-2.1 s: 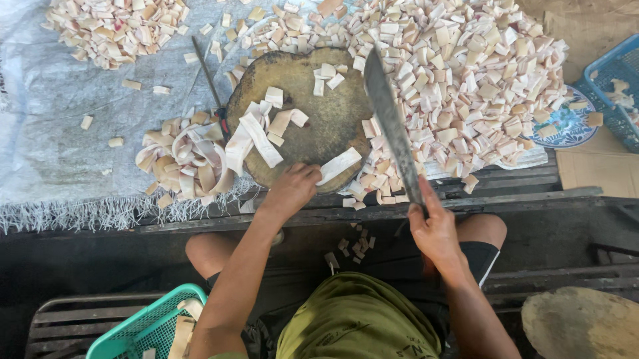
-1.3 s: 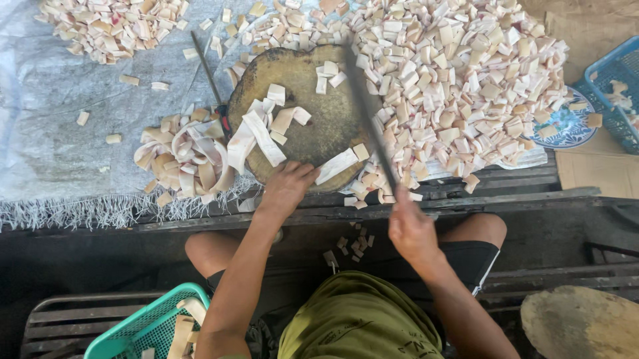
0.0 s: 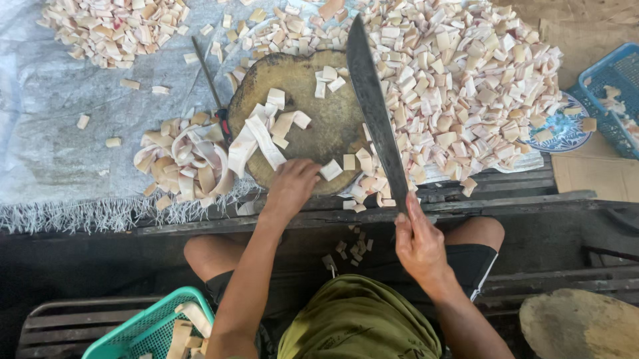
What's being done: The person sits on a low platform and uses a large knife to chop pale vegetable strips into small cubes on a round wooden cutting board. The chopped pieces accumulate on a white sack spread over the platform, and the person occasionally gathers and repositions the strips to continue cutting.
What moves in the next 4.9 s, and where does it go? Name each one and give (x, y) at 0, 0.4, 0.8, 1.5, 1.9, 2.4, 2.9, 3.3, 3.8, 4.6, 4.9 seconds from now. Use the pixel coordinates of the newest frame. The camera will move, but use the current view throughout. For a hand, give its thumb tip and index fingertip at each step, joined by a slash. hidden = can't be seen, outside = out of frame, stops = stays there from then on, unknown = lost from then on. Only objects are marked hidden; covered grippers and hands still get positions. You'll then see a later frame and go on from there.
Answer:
large machete-like knife: (386, 145) (364, 177) (386, 176) (392, 166) (426, 145) (408, 150) (387, 150) (364, 172) (355, 181) (388, 158) (389, 160)
narrow pale strip: (267, 143) (268, 144) (265, 141) (288, 141) (347, 170) (336, 179) (333, 179) (330, 176) (333, 175) hidden hidden
long wide pale strip: (243, 147) (243, 147) (243, 147) (243, 147) (243, 147) (243, 147) (243, 147) (243, 147) (243, 147) (264, 146) (294, 119)
left hand: (316, 180)/(316, 167) (297, 168)/(276, 157) (289, 166)/(273, 149) (300, 168)/(291, 153) (330, 184)/(336, 168) (322, 196)/(321, 172) (322, 192)/(317, 172) (325, 189)/(320, 170) (318, 195)/(303, 168) (253, 152)/(251, 145) (286, 148)/(271, 123)
right hand: (400, 220)/(410, 196) (389, 238)/(391, 208) (405, 225)/(406, 197) (410, 213)/(412, 187) (434, 213)/(447, 186) (423, 218)/(433, 192) (409, 223)/(417, 198) (391, 227)/(393, 196) (383, 237)/(384, 207) (413, 206)/(413, 178) (411, 206)/(410, 181)

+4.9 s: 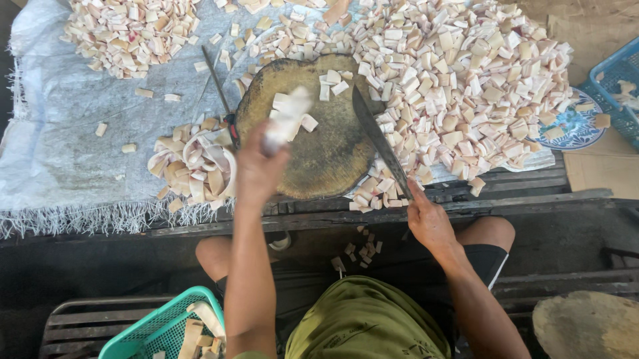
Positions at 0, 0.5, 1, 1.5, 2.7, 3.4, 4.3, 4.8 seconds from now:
large machete-like knife: (389, 159) (438, 128) (401, 138) (377, 152) (375, 148) (341, 186) (384, 164) (405, 141)
long wide pale strip: (285, 120) (342, 173) (334, 181) (337, 179) (336, 178) (333, 177) hidden hidden
slender pale strip: hidden (270, 141) (270, 141) (270, 141) (270, 141) (271, 131) (308, 175) (341, 179)
left hand: (283, 149)/(269, 125) (323, 199)/(321, 170) (303, 206)/(311, 189) (308, 203)/(317, 189) (319, 193)/(325, 183) (287, 165)/(276, 150) (300, 205)/(303, 183) (326, 196)/(323, 181)
right hand: (412, 204)/(411, 179) (435, 207)/(450, 184) (410, 214)/(419, 191) (395, 212)/(400, 188) (399, 217)/(407, 190) (378, 238)/(372, 207) (410, 212)/(409, 185) (420, 218)/(428, 194)

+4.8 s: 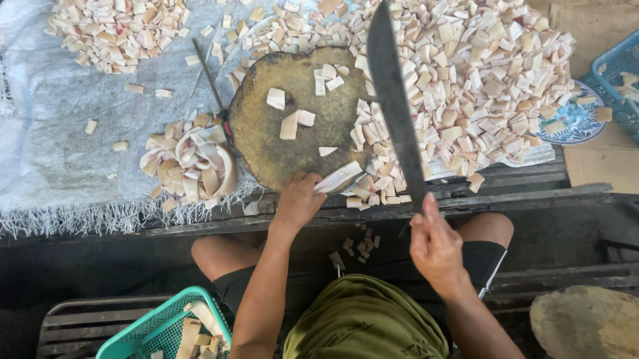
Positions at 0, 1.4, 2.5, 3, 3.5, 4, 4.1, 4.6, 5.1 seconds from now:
large machete-like knife: (403, 140) (377, 148) (360, 205) (381, 167) (359, 184) (350, 176) (362, 158) (373, 151) (361, 163)
short curled tan and white strip: (294, 123) (294, 123) (299, 120) (329, 160) (327, 186) (326, 182) (326, 180) (327, 180) hidden
left hand: (322, 194)/(319, 179) (326, 190)/(318, 178) (285, 127)/(280, 114) (305, 167)/(309, 157) (312, 201)/(310, 183) (318, 197)/(316, 181) (318, 194)/(315, 179) (324, 189)/(320, 176) (294, 184)/(284, 170)
right hand: (418, 218)/(427, 194) (396, 223)/(402, 198) (394, 252)/(391, 221) (405, 216)/(405, 189) (390, 230)/(390, 203) (382, 229)/(377, 198) (391, 219)/(391, 190) (399, 221)/(406, 192) (389, 226)/(392, 197)

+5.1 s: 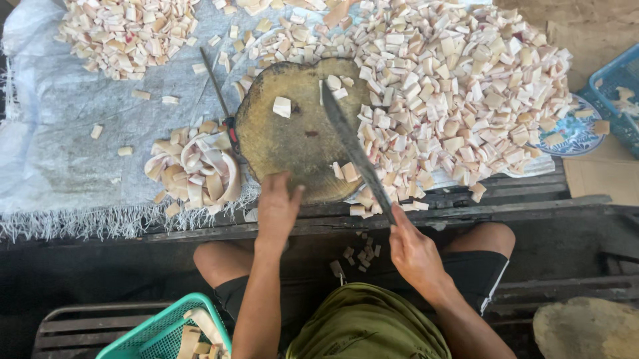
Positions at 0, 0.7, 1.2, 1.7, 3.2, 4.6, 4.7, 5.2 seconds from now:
large machete-like knife: (366, 170) (351, 137) (354, 149) (375, 169) (372, 173) (362, 167) (372, 155) (373, 155)
long pale strip with pink streak: (232, 175) (223, 154) (215, 146) (339, 172) (279, 152) stops
left hand: (300, 188)/(291, 174) (248, 182)/(229, 165) (230, 159)/(228, 149) (319, 198)/(318, 166) (299, 193)/(311, 186) (315, 190)/(323, 185) (316, 190)/(323, 186) (319, 189)/(317, 178)
right hand: (393, 232)/(397, 203) (368, 169)/(368, 145) (366, 176)/(365, 152) (395, 221)/(399, 192) (394, 222)/(396, 192) (390, 226)/(389, 195) (396, 228)/(401, 200) (395, 232)/(399, 206)

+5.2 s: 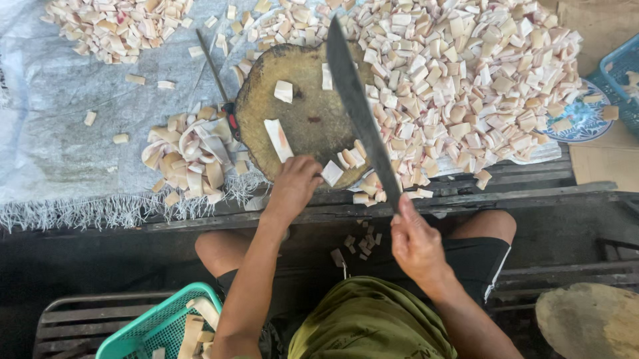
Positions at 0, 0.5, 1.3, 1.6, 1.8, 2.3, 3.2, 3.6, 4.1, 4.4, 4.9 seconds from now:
large machete-like knife: (375, 145) (354, 198) (393, 140) (388, 148) (363, 166) (351, 168) (348, 180) (352, 191) (424, 95) (368, 122) (365, 113)
long pale strip with pink streak: (279, 141) (281, 139) (334, 171) (334, 173) (335, 171) (333, 170) (327, 172) hidden hidden hidden hidden
bunch of curled pale strips: (198, 147) (198, 147) (198, 147) (198, 147) (198, 147) (198, 147) (198, 147) (198, 147) (198, 147) (198, 147) (186, 138)
left hand: (319, 180)/(317, 168) (284, 166)/(276, 151) (313, 196)/(309, 171) (316, 191)/(313, 171) (318, 191)/(314, 172) (322, 185)/(317, 169) (322, 186)/(309, 164) (303, 181)/(291, 169) (309, 165)/(298, 152) (236, 170)/(218, 155) (178, 130)/(171, 128)
right hand: (397, 222)/(402, 196) (391, 254)/(390, 220) (405, 209)/(415, 184) (408, 213)/(417, 185) (389, 215)/(391, 187) (381, 223)/(377, 192) (378, 229)/(376, 198) (393, 230)/(386, 204) (427, 122)/(429, 94) (367, 136)/(370, 121) (188, 142)/(178, 119)

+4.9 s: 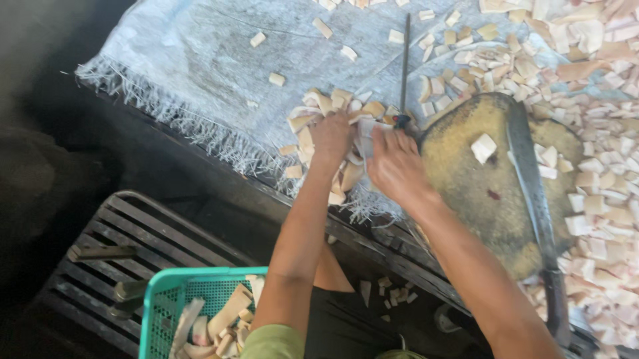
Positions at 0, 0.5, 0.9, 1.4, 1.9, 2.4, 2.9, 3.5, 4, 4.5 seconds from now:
large machete-like knife: (539, 214) (539, 214) (539, 214) (539, 214) (539, 214) (539, 214) (532, 244) (541, 277) (526, 289) (534, 292)
bunch of curled pale strips: (347, 135) (330, 122) (327, 111) (326, 104) (459, 164) (458, 188) (504, 231) stops
broad pale strip: hidden hidden hidden hidden hidden hidden (541, 290) (555, 305) (547, 316) (548, 318)
left hand: (351, 126)/(343, 118) (281, 109)/(289, 109) (304, 104)/(313, 100) (316, 88)/(322, 86) (468, 153)/(467, 143) (463, 155)/(452, 142) (540, 290)/(544, 274) (538, 312)/(552, 294) (511, 324)/(522, 304) (524, 321)/(533, 300)
right hand: (370, 160)/(377, 131) (367, 117)/(378, 110) (345, 87)/(349, 87) (325, 93)/(323, 84) (480, 167)/(476, 148) (572, 263)/(571, 255) (582, 344)/(579, 327) outside/(597, 358) outside outside

